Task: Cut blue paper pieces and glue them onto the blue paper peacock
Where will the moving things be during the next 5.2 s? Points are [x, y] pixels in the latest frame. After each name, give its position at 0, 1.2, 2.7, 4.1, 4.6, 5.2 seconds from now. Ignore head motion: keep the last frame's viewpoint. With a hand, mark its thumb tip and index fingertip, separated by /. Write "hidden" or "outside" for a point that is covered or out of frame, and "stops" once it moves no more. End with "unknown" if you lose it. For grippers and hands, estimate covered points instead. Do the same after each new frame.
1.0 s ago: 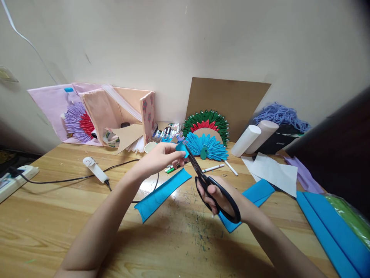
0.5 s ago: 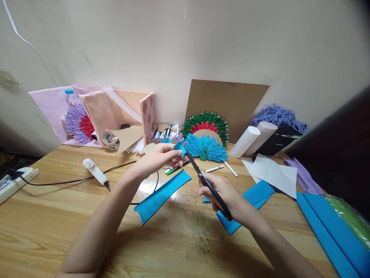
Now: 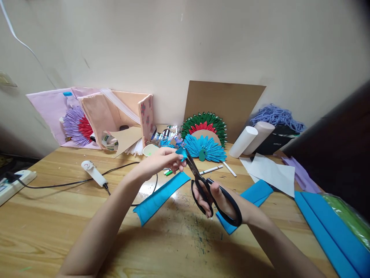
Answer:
black scissors: [205, 184] [218, 190] stops
small blue paper piece: [181, 154] [196, 166] [203, 173] [203, 173] [202, 172] [203, 168]
left hand: [185, 157]/[183, 167] [198, 166]/[196, 172] [202, 172]/[206, 176] [202, 170]/[205, 171] [201, 169]/[204, 172] [205, 163]/[210, 176]
right hand: [215, 184]/[198, 201] [222, 191]/[227, 189] [207, 172]/[204, 172] [204, 169]/[202, 171] [204, 170]/[206, 173] [212, 172]/[205, 172]

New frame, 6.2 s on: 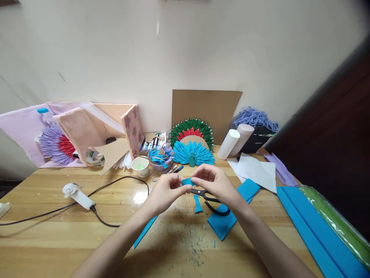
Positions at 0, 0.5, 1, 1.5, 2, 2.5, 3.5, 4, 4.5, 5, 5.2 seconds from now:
long blue paper strip: [146, 229] [146, 229] [146, 229] [146, 229] [146, 229] [146, 229] [146, 229] [146, 229] [159, 207] [173, 194] [178, 186]
small blue paper piece: [187, 182] [187, 183] [186, 185] [189, 182] [188, 178] [189, 176] [190, 176] [178, 163] hidden hidden hidden
left hand: [193, 186]/[185, 191] [190, 182]/[188, 193] [194, 183]/[193, 192] [193, 186]/[189, 194] [186, 178]/[188, 178] [187, 179]/[188, 174] [188, 178]/[189, 176] [170, 164]/[173, 162] [167, 185]/[166, 182] [176, 183]/[175, 187] [182, 176]/[180, 180]
right hand: [191, 179]/[193, 178] [189, 180]/[188, 179] [193, 182]/[187, 182] [189, 186]/[184, 178] [190, 179]/[190, 178] [192, 180]/[191, 174] [193, 177]/[190, 173] [198, 170]/[198, 171] [174, 185]/[175, 181] [188, 179]/[189, 182] [213, 194]/[211, 191]

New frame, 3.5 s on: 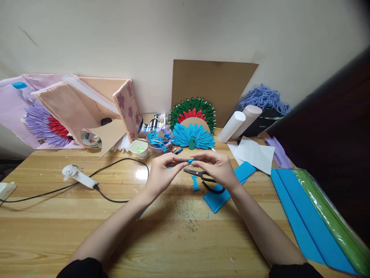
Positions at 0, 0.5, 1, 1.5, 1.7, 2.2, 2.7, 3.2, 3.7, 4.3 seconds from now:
black scissors: [204, 178] [204, 178] [204, 178] [204, 178] [207, 179] [220, 175] [210, 186] stops
long blue paper strip: [142, 214] [142, 214] [158, 188] [171, 177] [177, 171] [181, 158] [188, 167] [188, 167] [185, 164] [184, 165]
small blue paper piece: [190, 161] [177, 148] hidden hidden hidden hidden hidden hidden hidden hidden
left hand: [188, 163]/[189, 161] [170, 149]/[172, 147] [166, 168]/[165, 165] [175, 166]/[174, 170] [181, 160]/[179, 163] [178, 151]/[177, 153] [187, 158]/[186, 161] [187, 159]/[186, 162] [183, 155]/[181, 159] [184, 156]/[183, 160]
right hand: [193, 163]/[190, 158] [198, 155]/[198, 156] [173, 167]/[173, 163] [187, 162]/[188, 165] [210, 176]/[208, 173] [219, 171]/[208, 178] [217, 179]/[196, 189] [217, 180]/[199, 190] unknown

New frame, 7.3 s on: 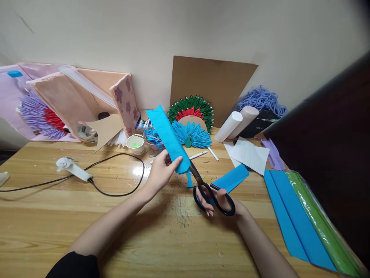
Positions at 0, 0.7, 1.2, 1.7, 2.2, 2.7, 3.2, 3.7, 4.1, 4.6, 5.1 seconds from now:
black scissors: [205, 189] [203, 189] [200, 194] [199, 194] [198, 193] [197, 194] [196, 196] [199, 191] [198, 191] [195, 191] [192, 191]
long blue paper strip: [168, 139] [176, 139] [185, 142] [185, 141] [188, 140] [195, 144] [200, 149] [189, 153] [187, 160] [196, 158] [189, 164]
left hand: [183, 158]/[180, 154] [182, 158]/[181, 154] [181, 158]/[177, 157] [180, 158]/[176, 157] [180, 157]/[176, 158] [183, 159]/[177, 164] [185, 162]/[179, 166] [187, 165]/[180, 159] [183, 161]/[177, 155] [182, 163]/[176, 154] [182, 165]/[176, 155]
right hand: [224, 192]/[200, 200] [215, 195]/[200, 200] [214, 195]/[194, 204] [213, 195]/[193, 203] [210, 198]/[196, 203] [209, 197]/[193, 204] [209, 198]/[193, 206] [207, 194]/[193, 198] [209, 196]/[192, 199] [201, 196]/[190, 198] [197, 196]/[188, 199]

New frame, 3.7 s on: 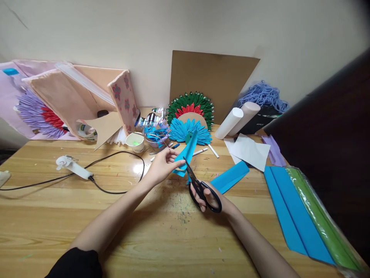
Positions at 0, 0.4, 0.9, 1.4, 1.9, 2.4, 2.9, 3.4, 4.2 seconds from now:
black scissors: [199, 188] [198, 188] [195, 188] [192, 188] [192, 189] [205, 171] [208, 171] [212, 168] [212, 168]
long blue paper strip: [188, 151] [187, 157] [196, 156] [189, 161] [190, 164] [202, 162] stops
small rounded blue paper piece: hidden hidden hidden hidden [175, 165] [179, 162] [181, 163] [191, 169] [192, 177]
left hand: [187, 162]/[179, 157] [182, 158]/[177, 152] [182, 160]/[176, 152] [182, 163]/[176, 152] [179, 163]/[176, 152] [182, 163]/[181, 160] [184, 164]/[181, 159] [197, 173]/[192, 173] [199, 177]/[195, 180]
right hand: [207, 191]/[193, 195] [209, 193]/[192, 196] [201, 193]/[190, 194] [197, 193]/[188, 195] [194, 193]/[189, 196] [204, 173]/[209, 175] [208, 170]/[209, 168] [195, 172]/[193, 170] [197, 176]/[193, 176]

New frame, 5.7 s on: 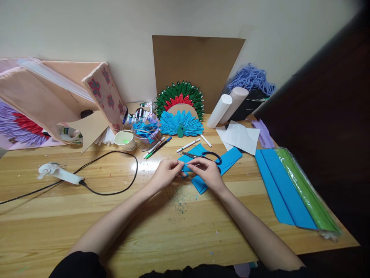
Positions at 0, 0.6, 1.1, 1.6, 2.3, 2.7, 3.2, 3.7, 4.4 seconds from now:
small rounded blue paper piece: [186, 167] [186, 164] [186, 169] [186, 167] [183, 169] [146, 127] [169, 140] [191, 161] [195, 164]
left hand: [187, 164]/[188, 171] [185, 158]/[187, 169] [189, 167]/[187, 172] [189, 167]/[186, 174] [183, 168]/[183, 169] [144, 126]/[143, 126] [171, 133]/[169, 140] [190, 159]/[193, 158] [194, 164]/[195, 163]
right hand: [189, 165]/[188, 164] [192, 164]/[191, 165] [192, 173]/[187, 171] [190, 170]/[188, 171] [184, 169]/[184, 169] [207, 159]/[207, 157] [207, 158]/[205, 158] [194, 160]/[193, 159] [195, 164]/[195, 161]

